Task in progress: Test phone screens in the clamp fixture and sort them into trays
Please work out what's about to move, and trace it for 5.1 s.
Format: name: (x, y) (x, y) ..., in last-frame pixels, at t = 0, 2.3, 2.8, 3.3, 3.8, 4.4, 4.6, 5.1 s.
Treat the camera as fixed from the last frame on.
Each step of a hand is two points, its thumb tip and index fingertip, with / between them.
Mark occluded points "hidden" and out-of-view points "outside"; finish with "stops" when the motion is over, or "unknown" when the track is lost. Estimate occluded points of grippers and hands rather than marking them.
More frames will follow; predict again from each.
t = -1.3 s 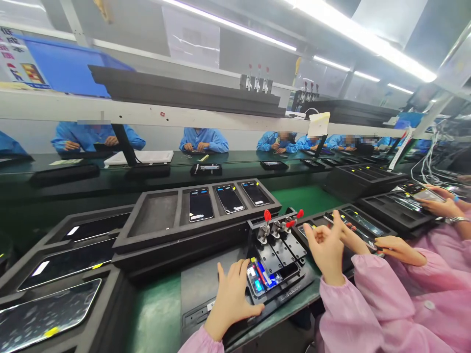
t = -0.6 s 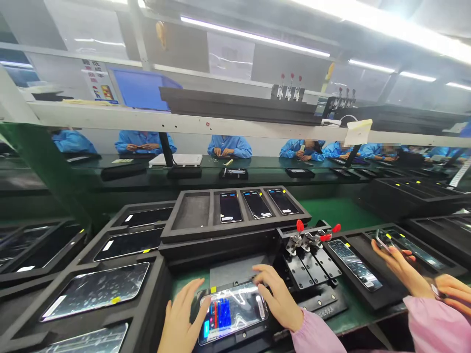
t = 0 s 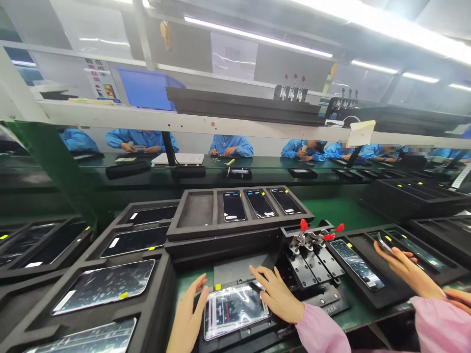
smartphone with yellow sticker: (235, 308) (198, 209) stops
smartphone with yellow sticker: (233, 206) (217, 193) (233, 307) (238, 308) (267, 299) (275, 296) stops
red-handled toggle clamp: (303, 226) (303, 226) (303, 226) (303, 226) (303, 226) (314, 247) (302, 256) (299, 255)
left hand: (206, 290)/(206, 278) (192, 298)/(194, 287) (191, 296)/(199, 287) (214, 288)/(217, 286) (250, 289)/(252, 296) (259, 283)/(261, 290) (258, 282)/(262, 276) (254, 276)/(256, 265)
right hand: (266, 295)/(250, 269) (224, 196)/(225, 195) (245, 339)/(232, 322) (244, 340)/(235, 326) (308, 283)/(298, 270) (322, 254)/(313, 244) (310, 275)/(304, 260) (324, 319)/(315, 323)

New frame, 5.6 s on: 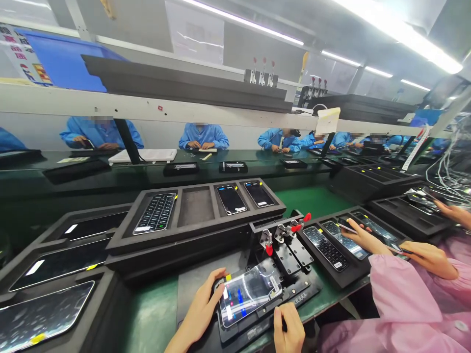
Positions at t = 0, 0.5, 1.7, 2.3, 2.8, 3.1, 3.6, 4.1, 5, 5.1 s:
red-handled toggle clamp: (269, 250) (269, 250) (269, 250) (269, 250) (269, 250) (269, 251) (271, 219) stops
red-handled toggle clamp: (296, 228) (296, 228) (296, 228) (296, 228) (296, 228) (296, 228) (293, 231) (284, 244) stops
left hand: (222, 284)/(226, 271) (222, 285)/(225, 273) (222, 285)/(227, 276) (223, 285)/(228, 276) (230, 319)/(227, 276) (222, 339)/(222, 278) (247, 328)/(245, 273) (247, 328)/(245, 282) (222, 207)/(226, 198) (218, 193)/(223, 187)
right hand: (281, 313)/(275, 318) (278, 312)/(275, 319) (275, 315)/(268, 318) (278, 311)/(274, 319) (281, 272)/(282, 274) (269, 251)/(273, 252) (298, 236)/(293, 232) (294, 267)/(289, 255) (379, 229)/(361, 225) (397, 215)/(371, 217)

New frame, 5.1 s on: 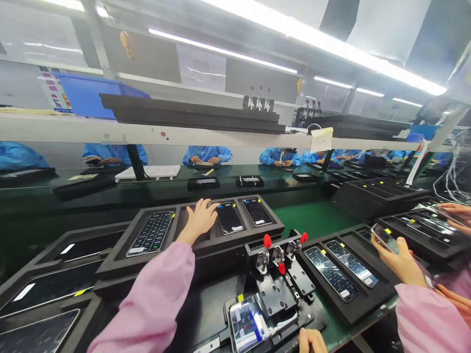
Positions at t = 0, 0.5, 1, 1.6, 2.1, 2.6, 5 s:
smartphone with yellow sticker: (248, 323) (248, 323) (248, 323) (249, 321) (251, 322) (269, 319) (266, 317)
black sliding phone holder: (252, 338) (252, 338) (252, 338) (255, 340) (256, 341) (276, 332) (273, 333)
red-handled toggle clamp: (281, 268) (281, 268) (281, 268) (282, 266) (291, 250) stops
red-handled toggle clamp: (303, 238) (303, 238) (303, 238) (303, 238) (303, 238) (309, 264) (298, 256)
left hand: (215, 212)/(221, 205) (215, 203)/(219, 194) outside/(219, 297) outside/(228, 303) outside/(234, 302) outside/(256, 299) (256, 339)/(250, 293)
right hand: (399, 238)/(373, 239) (377, 230)/(358, 234) (288, 280)/(289, 279) (278, 267)/(287, 270) (290, 262)/(300, 258) (314, 269)/(311, 265) (313, 281)/(312, 282)

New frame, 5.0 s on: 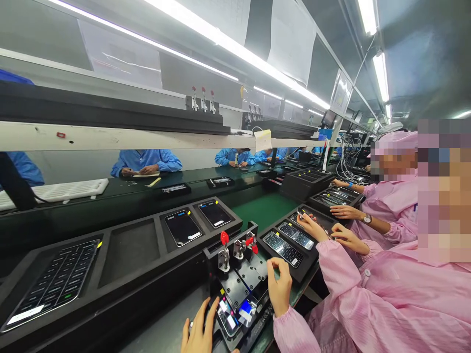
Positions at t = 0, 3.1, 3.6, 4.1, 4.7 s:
smartphone with yellow sticker: (235, 315) (116, 235) (131, 251) stops
smartphone with yellow sticker: (183, 227) hidden (165, 229) (155, 286) outside
black sliding phone holder: (241, 326) outside stops
right hand: (270, 262)/(270, 263) (94, 238)/(140, 205) (152, 226)/(167, 216) unknown

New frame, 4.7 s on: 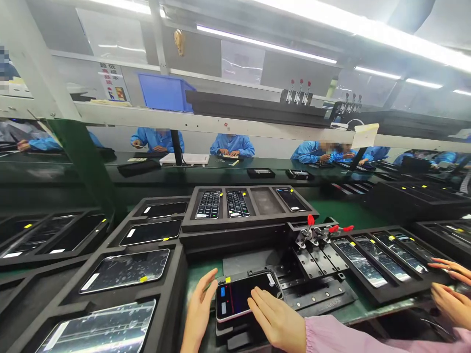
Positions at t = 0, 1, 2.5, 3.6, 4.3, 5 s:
smartphone with yellow sticker: (247, 296) (282, 285) (288, 276) (288, 276) (286, 281) (286, 282)
black sliding phone holder: (248, 313) (248, 313) (248, 313) (248, 313) (291, 293) (291, 293)
red-handled toggle clamp: (311, 221) (311, 219) (311, 243) (311, 243) (309, 245) (307, 246)
left hand: (215, 280)/(217, 271) (264, 274)/(266, 284) (283, 205)/(288, 200) (275, 233)/(277, 210) (263, 310)/(260, 268) unknown
right hand: (261, 316)/(249, 301) (319, 233)/(314, 217) (354, 289)/(351, 288) (344, 287)/(341, 284) (306, 245)/(312, 249) (306, 247)/(312, 250)

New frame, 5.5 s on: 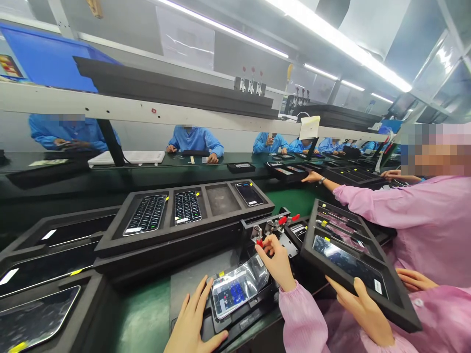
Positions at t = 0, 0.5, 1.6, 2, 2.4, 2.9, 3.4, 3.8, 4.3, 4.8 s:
smartphone with yellow sticker: (239, 287) (240, 287) (247, 282) (247, 283) (247, 282) (245, 282) (246, 282) (245, 283) (246, 282) (262, 278)
black sliding phone holder: (242, 300) (243, 300) (252, 294) (252, 295) (252, 293) (249, 294) (250, 294) (250, 295) (251, 294) (269, 287)
red-handled toggle clamp: (259, 243) (259, 244) (263, 217) stops
red-handled toggle clamp: (283, 221) (283, 221) (273, 237) (272, 238) (273, 238) (273, 239) (272, 239) (273, 239) (277, 213) (282, 220)
left hand: (216, 324)/(212, 281) (217, 325)/(212, 281) (237, 312)/(235, 273) (237, 311)/(233, 268) (238, 315)/(232, 270) (239, 318)/(231, 269) (239, 317)/(231, 269) (239, 316)/(231, 269) (241, 317)/(232, 269) (258, 302)/(250, 263)
right hand: (259, 246)/(265, 247) (258, 247)/(263, 247) (281, 251)/(275, 241) (273, 238)/(275, 244) (269, 240)/(273, 247) (269, 241)/(273, 247) (269, 241)/(273, 247) (269, 241)/(273, 248) (272, 241)/(281, 253) (301, 226)/(295, 221)

